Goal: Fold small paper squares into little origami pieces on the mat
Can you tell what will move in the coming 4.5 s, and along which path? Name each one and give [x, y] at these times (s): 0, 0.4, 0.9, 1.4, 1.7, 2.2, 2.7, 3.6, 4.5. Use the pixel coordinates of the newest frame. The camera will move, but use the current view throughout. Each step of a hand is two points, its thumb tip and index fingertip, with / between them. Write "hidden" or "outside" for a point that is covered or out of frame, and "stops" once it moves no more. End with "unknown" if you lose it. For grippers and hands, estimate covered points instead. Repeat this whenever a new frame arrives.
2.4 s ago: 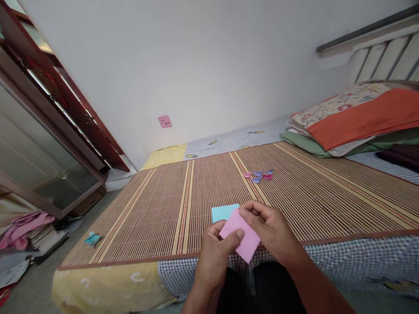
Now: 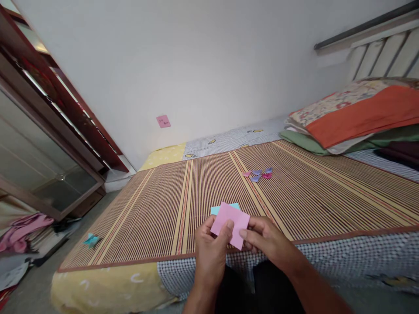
pink folded paper square: [230, 226] [228, 222] [227, 224] [231, 222] [230, 222] [231, 221] [234, 224] [239, 225] [249, 245]
left hand: [234, 219]/[232, 225] [233, 215]/[229, 222] [231, 216]/[227, 228] [239, 221]/[242, 239] [235, 219]/[246, 240] [223, 221]/[223, 219] [239, 227]/[238, 238] [239, 225]/[240, 222] [248, 238]/[246, 235]
right hand: [235, 231]/[239, 239] [237, 227]/[241, 243] [232, 239]/[232, 257] [234, 232]/[237, 243] [233, 231]/[236, 243] [232, 230]/[235, 242] [239, 215]/[236, 213] [243, 215]/[245, 222] [252, 234]/[247, 231]

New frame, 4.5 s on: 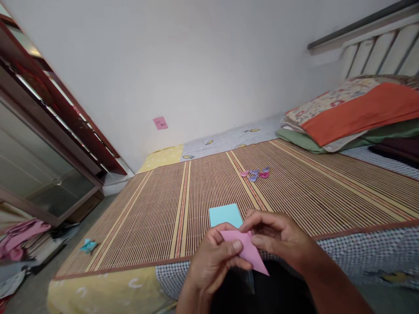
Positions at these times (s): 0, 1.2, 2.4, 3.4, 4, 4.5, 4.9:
pink folded paper square: [245, 248] [242, 241] [243, 236] [250, 242] [248, 234] [252, 220] [246, 229]
left hand: [244, 241]/[242, 238] [244, 232]/[240, 237] [251, 237]/[252, 234] [239, 223]/[237, 239] [254, 235]/[250, 234] [247, 242]/[246, 231] [251, 236]/[254, 232]
right hand: [248, 237]/[243, 234] [244, 225]/[248, 236] [244, 215]/[249, 226] [245, 217]/[252, 229] [248, 213]/[253, 225] [258, 202]/[261, 212] [248, 210]/[252, 221]

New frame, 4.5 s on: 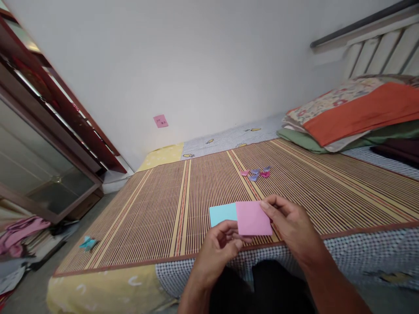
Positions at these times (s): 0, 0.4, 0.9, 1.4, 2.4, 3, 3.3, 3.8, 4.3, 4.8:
pink folded paper square: [253, 219] [248, 228] [233, 214] [229, 212] [235, 217] [226, 182] [224, 174] [216, 178] [216, 181] [218, 181]
left hand: [248, 241]/[247, 230] [253, 235]/[256, 232] [237, 221]/[242, 226] [232, 219]/[237, 228] [222, 214]/[224, 225] [223, 181]/[220, 187] [223, 174]/[221, 178] [217, 179]/[217, 181] [213, 181]/[212, 178] [210, 180]/[214, 178]
right hand: [260, 201]/[262, 211] [250, 209]/[254, 220] [238, 222]/[242, 229] [246, 213]/[245, 217] [241, 219]/[246, 230] [232, 182]/[236, 187] [225, 177]/[224, 179] [228, 173]/[229, 177] [224, 178]/[222, 178] [227, 179]/[224, 178]

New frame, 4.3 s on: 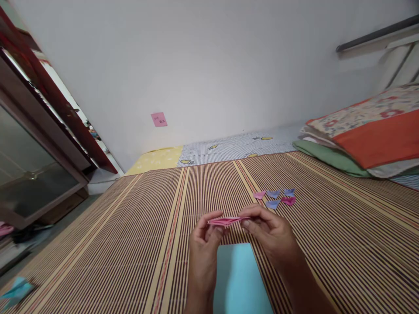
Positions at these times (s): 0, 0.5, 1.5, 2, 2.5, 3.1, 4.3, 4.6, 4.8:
pink folded paper square: [228, 222] [232, 224] [233, 227] [231, 227] [230, 228] [229, 229] [231, 228] stops
left hand: [224, 222]/[221, 214] [220, 224]/[226, 215] [228, 233]/[226, 216] [227, 228]/[224, 216] [226, 226]/[225, 217] [228, 227]/[224, 218] [230, 228]/[224, 220] [237, 231]/[232, 221] [236, 231]/[232, 224]
right hand: [243, 219]/[240, 218] [248, 221]/[244, 220] [247, 221]/[244, 219] [251, 230]/[238, 220] [239, 231]/[232, 220] [239, 231]/[233, 220] [239, 233]/[233, 219] [242, 228]/[235, 225] [241, 230]/[236, 227]

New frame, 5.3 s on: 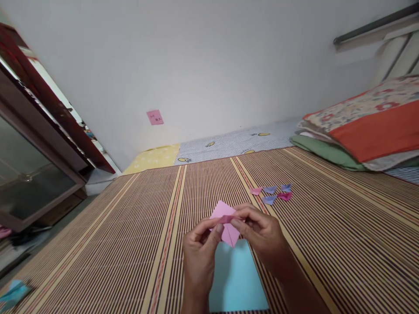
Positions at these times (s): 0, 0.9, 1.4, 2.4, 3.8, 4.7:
pink folded paper square: [227, 223] [229, 229] [231, 235] [235, 242] [231, 243] [224, 228]
left hand: [224, 223]/[224, 219] [222, 223]/[224, 232] [230, 228]/[230, 226] [237, 234]/[236, 239] [232, 230]/[231, 239] [222, 224]/[224, 229]
right hand: [233, 219]/[231, 224] [234, 222]/[232, 218] [234, 224]/[236, 233] [237, 227]/[240, 231] [235, 228]/[237, 235] [230, 223]/[233, 230]

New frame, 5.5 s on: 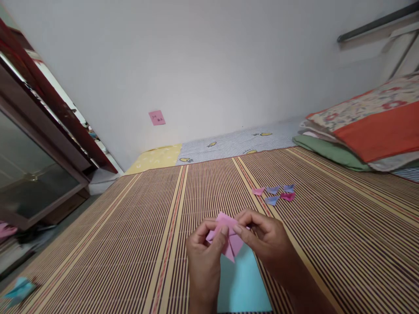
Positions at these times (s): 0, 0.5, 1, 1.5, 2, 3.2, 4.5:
pink folded paper square: [228, 236] [228, 236] [227, 237] [227, 237] [227, 237] [225, 236] [237, 245]
left hand: [226, 226]/[226, 235] [226, 224]/[221, 233] [222, 223]/[217, 232] [223, 223]/[217, 231] [223, 223]/[217, 232] [220, 223]/[207, 227] [239, 228]/[226, 227]

